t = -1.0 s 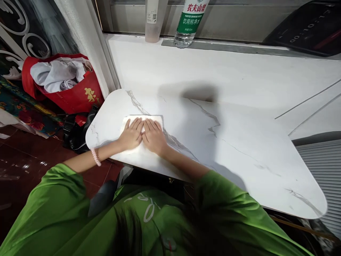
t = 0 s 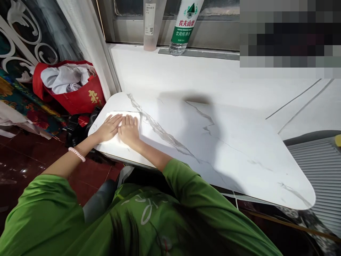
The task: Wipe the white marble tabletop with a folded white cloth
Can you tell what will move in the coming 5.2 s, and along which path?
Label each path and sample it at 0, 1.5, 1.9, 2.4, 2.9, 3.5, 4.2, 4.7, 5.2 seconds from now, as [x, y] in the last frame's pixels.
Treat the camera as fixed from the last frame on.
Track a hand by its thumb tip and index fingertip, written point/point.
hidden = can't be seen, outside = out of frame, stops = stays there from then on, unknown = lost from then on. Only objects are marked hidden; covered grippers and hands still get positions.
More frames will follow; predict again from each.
folded white cloth: [120, 128] [125, 103] [118, 123] [134, 127] [153, 104] [149, 142] [166, 130] [176, 110] [187, 149]
left hand: [118, 128]/[124, 118] [124, 102]/[128, 97] [117, 123]/[120, 115] [133, 127]/[136, 117] [151, 100]/[154, 95] [148, 141]/[151, 129] [165, 129]/[167, 120] [175, 107]/[180, 101] [187, 146]/[192, 136]
right hand: [119, 127]/[123, 117] [127, 101]/[129, 95] [119, 122]/[121, 113] [135, 126]/[136, 116] [156, 100]/[154, 95] [151, 140]/[151, 129] [169, 128]/[167, 120] [181, 107]/[179, 102] [190, 148]/[190, 136]

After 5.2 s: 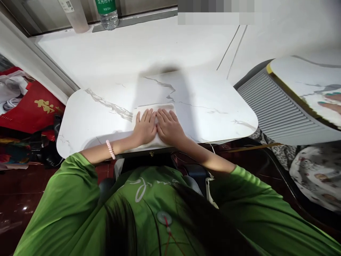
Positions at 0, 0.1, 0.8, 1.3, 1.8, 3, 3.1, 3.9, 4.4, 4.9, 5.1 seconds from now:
folded white cloth: [156, 126] [158, 127] [154, 86] [177, 112] [223, 116] [198, 84] [202, 92] [188, 106] [173, 82] [170, 109] [166, 127]
left hand: [155, 123]/[156, 112] [158, 126]/[159, 115] [152, 83]/[154, 76] [178, 110]/[177, 99] [233, 113]/[228, 100] [204, 81]/[203, 73] [205, 89]/[203, 80] [190, 104]/[192, 94] [173, 76]/[173, 70] [171, 107]/[171, 97] [167, 126]/[168, 113]
right hand: [157, 124]/[155, 113] [160, 125]/[157, 114] [157, 82]/[153, 79] [181, 110]/[176, 100] [235, 114]/[225, 102] [208, 82]/[202, 75] [208, 90]/[203, 81] [194, 105]/[189, 92] [178, 77]/[172, 73] [174, 107]/[172, 98] [170, 127]/[169, 113]

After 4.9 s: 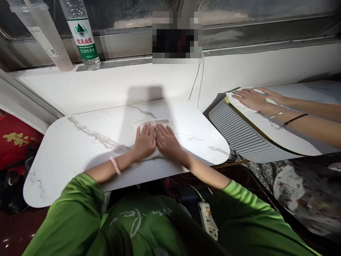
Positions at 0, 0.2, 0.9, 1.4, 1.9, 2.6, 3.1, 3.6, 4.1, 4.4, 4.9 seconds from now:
folded white cloth: [153, 139] [151, 157] [135, 131] [132, 112] [131, 125] [118, 160] [112, 121] [111, 128] [98, 172] [94, 156] [90, 125]
left hand: [154, 137]/[154, 127] [152, 157]/[152, 143] [134, 130]/[134, 121] [130, 110]/[132, 104] [131, 123]/[131, 115] [119, 159]/[120, 145] [109, 120]/[113, 112] [110, 128]/[112, 119] [98, 172]/[100, 156] [93, 156]/[95, 144] [88, 124]/[91, 116]
right hand: [157, 137]/[154, 127] [154, 158]/[152, 143] [137, 129]/[134, 121] [135, 110]/[132, 105] [134, 123]/[132, 115] [120, 159]/[119, 145] [112, 119]/[112, 113] [112, 127]/[112, 119] [99, 174]/[99, 157] [94, 155]/[93, 144] [89, 124]/[90, 116]

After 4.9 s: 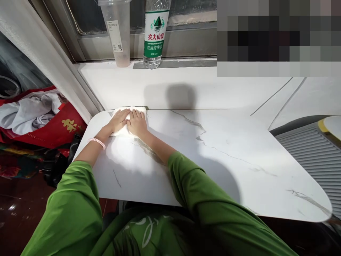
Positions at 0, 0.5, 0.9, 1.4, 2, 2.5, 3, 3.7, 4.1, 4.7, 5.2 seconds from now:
folded white cloth: [128, 121] [107, 157] [87, 174] [104, 128] [104, 128] [99, 179] [107, 147] [123, 124] [134, 168] [146, 131] [152, 127]
left hand: [127, 120]/[130, 111] [105, 156]/[110, 142] [83, 172]/[89, 155] [103, 126]/[108, 118] [102, 128]/[106, 119] [97, 178]/[103, 160] [106, 143]/[110, 134] [122, 120]/[125, 113] [134, 166]/[134, 151] [145, 128]/[146, 120] [151, 124]/[152, 117]
right hand: [129, 120]/[131, 111] [105, 159]/[109, 142] [82, 176]/[87, 156] [103, 129]/[107, 118] [104, 129]/[106, 119] [97, 181]/[101, 160] [106, 148]/[109, 134] [123, 124]/[124, 114] [135, 170]/[133, 153] [146, 130]/[145, 121] [154, 127]/[152, 118]

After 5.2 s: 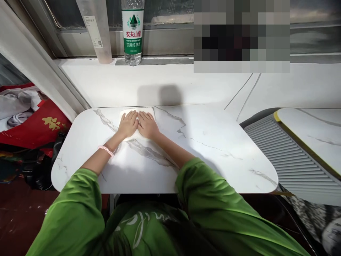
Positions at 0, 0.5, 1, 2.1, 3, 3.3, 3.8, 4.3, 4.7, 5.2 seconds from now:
folded white cloth: [137, 123] [155, 166] [155, 118] [179, 155] [183, 137] [212, 168] [196, 122] [194, 119] [231, 159] [241, 156]
left hand: [136, 120]/[137, 113] [157, 164]/[158, 148] [153, 114]/[156, 107] [179, 153]/[179, 139] [185, 135]/[182, 123] [219, 169]/[213, 150] [199, 120]/[197, 111] [196, 116]/[196, 108] [240, 155]/[231, 138] [245, 149]/[239, 134]
right hand: [139, 122]/[137, 114] [157, 170]/[153, 152] [156, 116]/[154, 108] [181, 154]/[177, 141] [188, 136]/[181, 125] [220, 169]/[214, 151] [200, 122]/[195, 113] [199, 118]/[194, 109] [238, 157]/[229, 141] [247, 149]/[236, 134]

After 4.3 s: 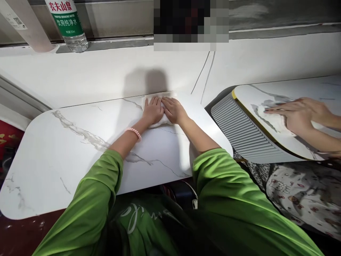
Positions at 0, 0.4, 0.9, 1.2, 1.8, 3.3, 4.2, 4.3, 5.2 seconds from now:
folded white cloth: [160, 110] [193, 144] [201, 140] [179, 111] [175, 103] [156, 106] [148, 165] [148, 163] [135, 120]
left hand: [161, 107]/[161, 98] [199, 140]/[191, 124] [203, 133]/[198, 120] [183, 107]/[179, 99] [178, 99]/[175, 92] [155, 103]/[156, 95] [150, 166]/[149, 148] [149, 162]/[148, 145] [133, 119]/[133, 110]
right hand: [164, 108]/[160, 100] [198, 141]/[189, 127] [205, 133]/[196, 120] [185, 108]/[178, 100] [180, 101]/[176, 94] [159, 103]/[155, 96] [150, 168]/[146, 148] [149, 163]/[145, 145] [135, 120]/[133, 111]

